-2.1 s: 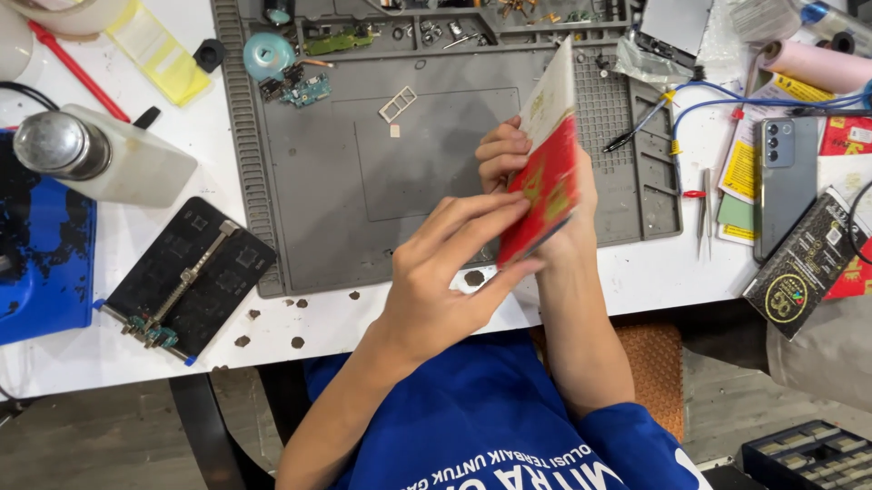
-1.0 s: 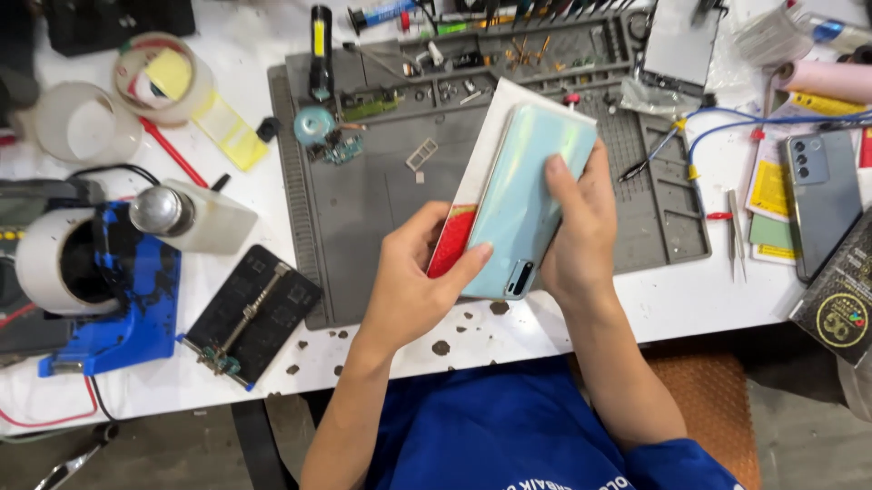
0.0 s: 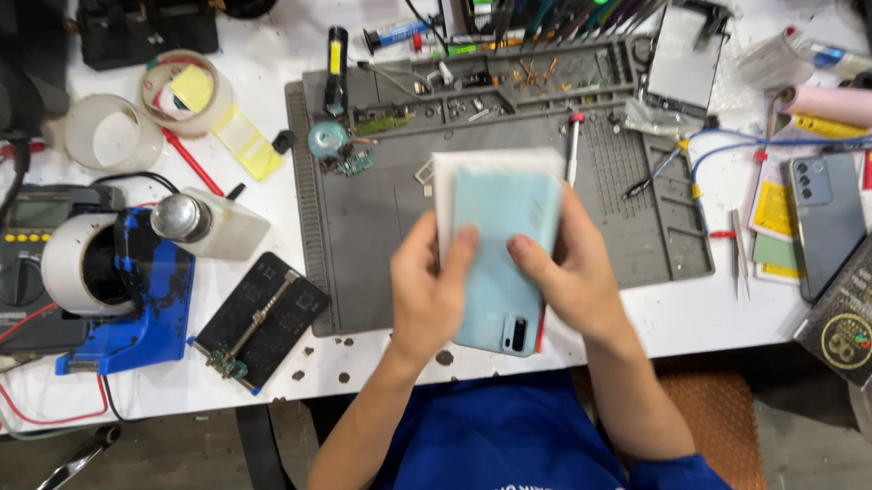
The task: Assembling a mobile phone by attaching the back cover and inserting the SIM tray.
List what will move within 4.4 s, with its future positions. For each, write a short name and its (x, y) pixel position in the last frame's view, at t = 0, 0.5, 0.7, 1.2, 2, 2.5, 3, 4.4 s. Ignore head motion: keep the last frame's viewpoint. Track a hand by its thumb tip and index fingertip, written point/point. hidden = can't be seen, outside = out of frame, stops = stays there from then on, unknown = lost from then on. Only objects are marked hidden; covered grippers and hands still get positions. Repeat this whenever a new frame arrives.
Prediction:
light blue Vivo smartphone: (501, 259) (481, 243) (476, 240) (438, 239) (415, 246) (407, 249) (404, 241) (368, 245)
red and white padded sleeve: (490, 166) (519, 238) (514, 235) (483, 223) (447, 199) (433, 197) (429, 188) (395, 201)
left hand: (465, 229)/(469, 241) (460, 197)/(476, 226) (452, 199)/(469, 221) (463, 232)/(435, 208) (432, 244)/(392, 223) (432, 249)/(383, 235) (430, 241)/(378, 227) (366, 239)/(337, 238)
right hand: (521, 234)/(528, 185) (477, 348)/(508, 219) (486, 330)/(509, 219) (495, 264)/(498, 241) (473, 230)/(465, 220) (453, 244)/(465, 231) (451, 235)/(456, 228) (518, 199)/(515, 196)

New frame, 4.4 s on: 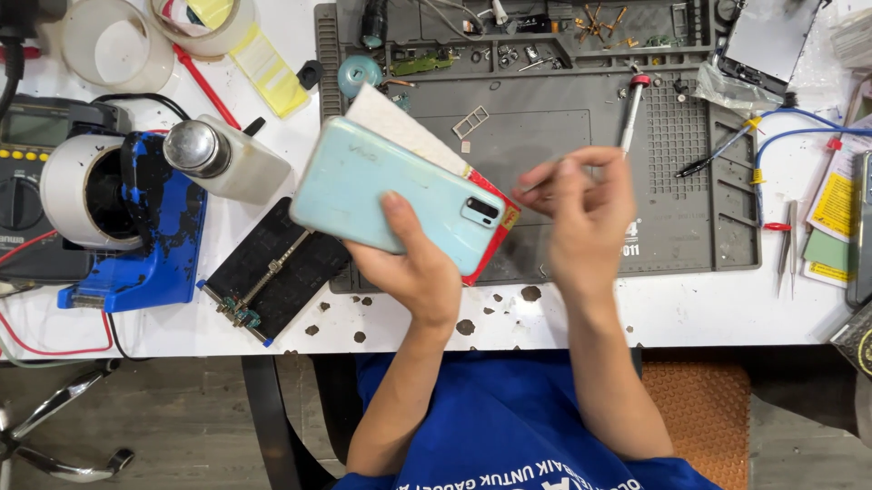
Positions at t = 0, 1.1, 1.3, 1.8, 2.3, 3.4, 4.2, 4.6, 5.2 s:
light blue Vivo smartphone: (398, 199) (432, 208) (432, 211) (431, 216) (426, 221) (413, 221) (449, 213) (457, 213) (449, 240)
red and white padded sleeve: (433, 152) (476, 193) (478, 188) (477, 163) (468, 161) (450, 182) (491, 193) (498, 200) (481, 251)
left hand: (399, 192)/(364, 187) (404, 194)/(417, 168) (415, 202)/(422, 182) (442, 217)/(424, 210) (446, 212)/(419, 223) (395, 203)/(390, 201) (411, 187)/(423, 167) (432, 186)/(457, 180) (425, 206)/(472, 213)
right hand: (567, 165)/(564, 160) (514, 259)/(516, 249) (511, 252)/(513, 242) (497, 214)/(504, 204) (493, 202)/(495, 201) (624, 230)/(629, 250) unknown

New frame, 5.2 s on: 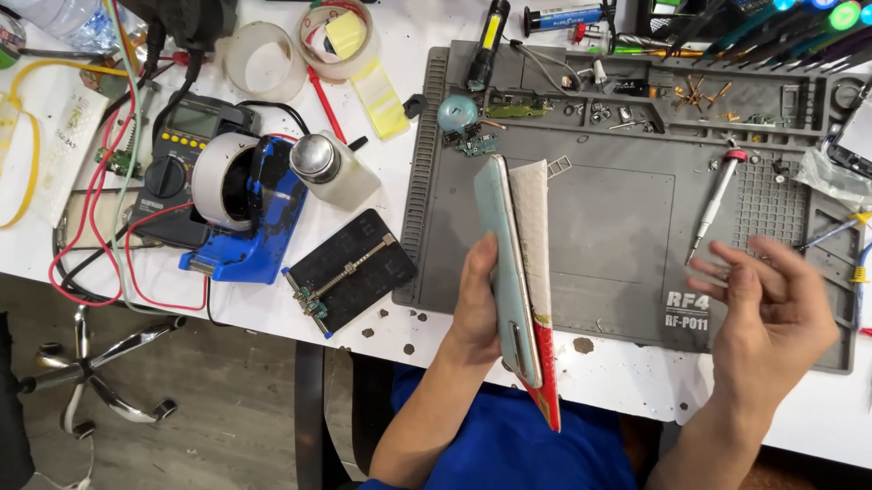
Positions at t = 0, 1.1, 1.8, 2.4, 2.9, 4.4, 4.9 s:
light blue Vivo smartphone: (508, 269) (567, 248) (615, 315) (796, 372) (635, 275) (621, 282) (621, 282)
red and white padded sleeve: (537, 286) (595, 222) (528, 276) (563, 265) (577, 265) stops
small white SIM card: (538, 185) (538, 185) (538, 185) (538, 185) (538, 185) (585, 168) (588, 165)
left hand: (492, 234)/(535, 248) (537, 243)/(543, 206) (555, 270)/(534, 243) (553, 251)/(518, 250) (556, 226)/(538, 222) (540, 156)/(540, 153) (551, 161)/(550, 158)
right hand: (743, 258)/(755, 247) (572, 314)/(587, 277) (616, 385)/(603, 375) outside (635, 214)/(661, 188) (592, 170)/(592, 150) (593, 168)/(600, 156)

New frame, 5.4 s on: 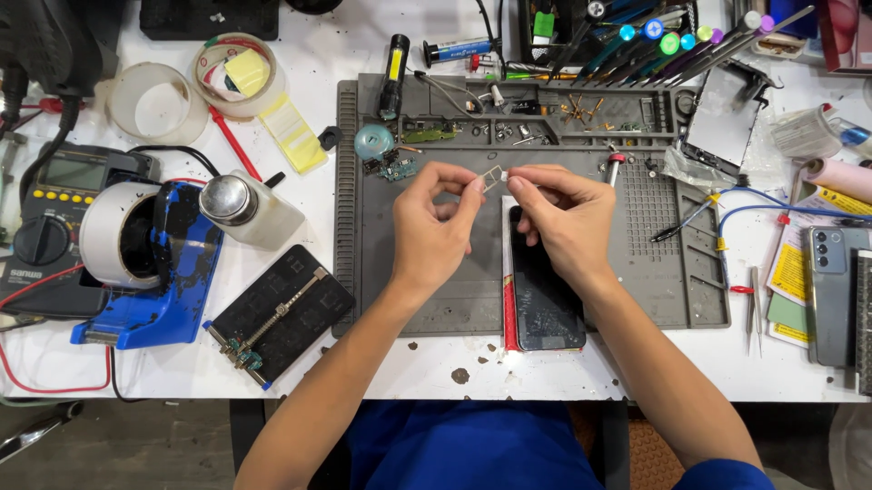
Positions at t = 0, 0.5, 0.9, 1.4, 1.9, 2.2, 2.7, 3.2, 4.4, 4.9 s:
light blue Vivo smartphone: (546, 278) (546, 278) (546, 278) (546, 278) (546, 278) (539, 270) (535, 270) (570, 294) (609, 331) (590, 333)
SIM tray: (488, 180) (499, 188) (499, 192) (501, 193) (496, 193) (486, 214) (489, 222) (511, 242) (479, 228) (479, 228)
small white SIM card: (504, 176) (509, 176) (507, 180) (507, 189) (499, 191) hidden hidden hidden hidden (495, 231)
left hand: (478, 183)/(476, 182) (490, 190)/(487, 189) (495, 196)/(491, 193) (488, 199)/(488, 198) (493, 188)/(492, 190) (483, 209)/(488, 212) (488, 221)/(494, 222) (519, 245)/(526, 247) (571, 314)/(557, 268) (553, 305)/(533, 284)
right hand: (515, 183)/(517, 174) (512, 179)/(516, 174) (515, 179)/(515, 177) (511, 187)/(518, 187) (497, 197)/(498, 183) (515, 268)/(578, 214) (507, 275)/(579, 219) (566, 298)/(571, 240) (582, 362)/(567, 295) (554, 365)/(559, 298)

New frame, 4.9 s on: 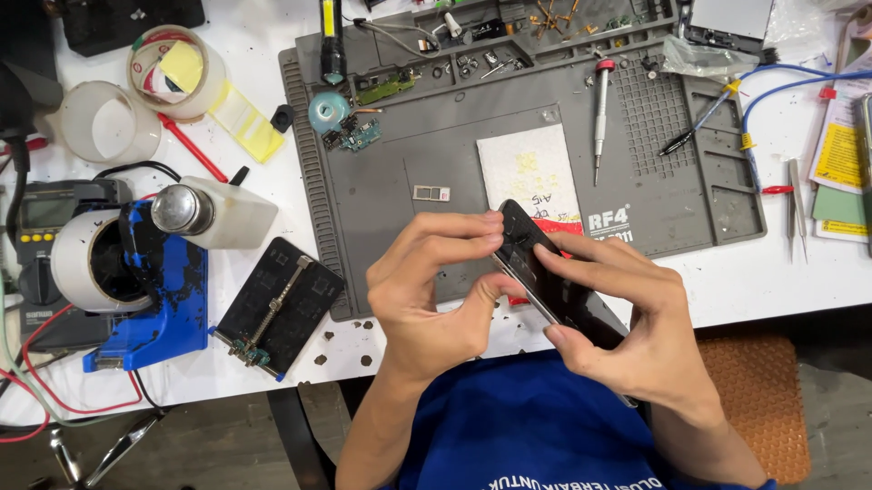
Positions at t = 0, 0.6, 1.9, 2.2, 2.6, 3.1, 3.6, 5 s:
light blue Vivo smartphone: (561, 293) (574, 248) (481, 275) (496, 258) (520, 230) (509, 245) (526, 245) (515, 239)
SIM tray: (432, 193) (434, 196) hidden (457, 243) (433, 225) (426, 238) (448, 243) (432, 243)
left hand: (525, 264)/(494, 246) (439, 199)/(436, 177) (415, 274)/(417, 261) (474, 235)/(477, 227) (443, 216)/(445, 210) (441, 221)/(445, 214) (469, 223)/(471, 215) (449, 225)/(451, 218)
right hand: (542, 326)/(540, 251) (564, 263)/(585, 182) (475, 308)/(488, 232) unknown

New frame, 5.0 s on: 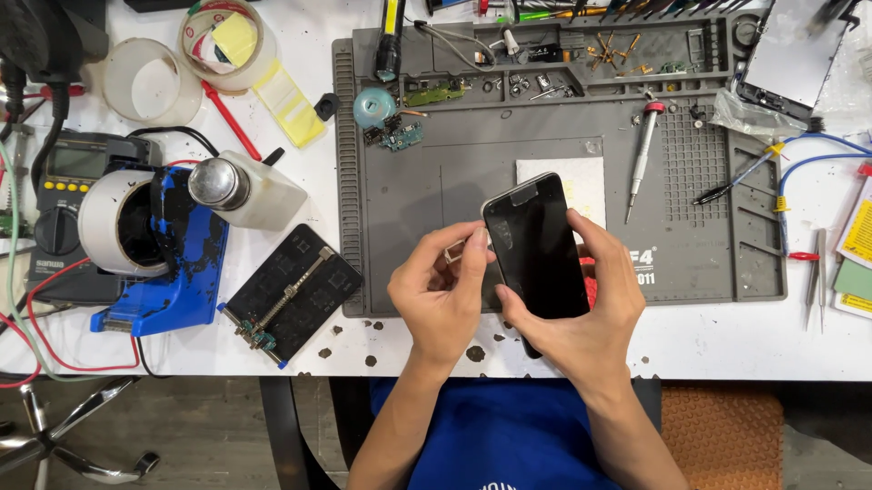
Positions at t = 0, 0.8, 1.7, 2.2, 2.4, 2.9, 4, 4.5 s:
light blue Vivo smartphone: (538, 259) (539, 253) (537, 263) (530, 260) (540, 254) (543, 268) (527, 285) (529, 296)
SIM tray: (459, 250) (461, 242) (470, 271) (467, 256) (479, 248) (489, 267) hidden hidden
left hand: (479, 236)/(481, 230) (484, 229)/(466, 232) (461, 273)/(469, 262) (453, 251)/(462, 257) (467, 244)/(475, 248) (487, 265)/(490, 214) (475, 274)/(485, 254) (497, 281)/(501, 243)
right hand: (507, 283)/(572, 219) (503, 271)/(579, 219) (503, 299)/(593, 224) (501, 283)/(587, 228) (509, 278)/(593, 218) (503, 297)/(592, 205) (489, 322)/(566, 222) (502, 339)/(548, 215)

